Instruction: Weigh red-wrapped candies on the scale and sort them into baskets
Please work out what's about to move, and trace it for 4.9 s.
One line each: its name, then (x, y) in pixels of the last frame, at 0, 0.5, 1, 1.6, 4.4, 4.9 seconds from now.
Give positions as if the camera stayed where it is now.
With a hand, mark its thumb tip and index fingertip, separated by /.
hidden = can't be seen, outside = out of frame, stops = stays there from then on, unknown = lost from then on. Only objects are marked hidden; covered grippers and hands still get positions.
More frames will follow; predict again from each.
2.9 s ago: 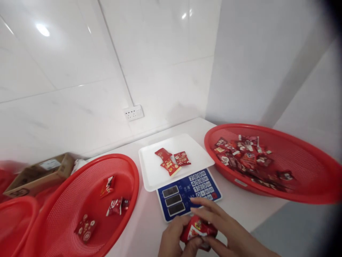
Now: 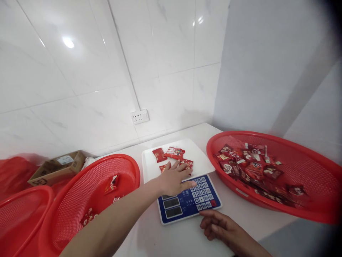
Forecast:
left hand: (199, 183)/(193, 169) (174, 157)/(168, 149) (185, 169)/(180, 158) (171, 207)/(169, 180) unknown
right hand: (210, 226)/(199, 214) (210, 224)/(199, 214) (211, 224)/(199, 214) (210, 225)/(199, 216) (265, 167)/(250, 159) unknown

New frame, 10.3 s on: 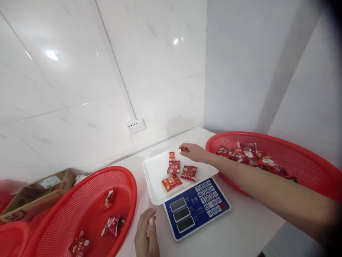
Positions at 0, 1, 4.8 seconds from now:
red candy packet with gold edge: (172, 183) (171, 175) (175, 174)
left hand: (151, 218)/(155, 211) (151, 217)/(155, 211) (156, 220)/(160, 217)
right hand: (181, 152)/(178, 151) (176, 173)/(171, 170) (197, 158)/(192, 153)

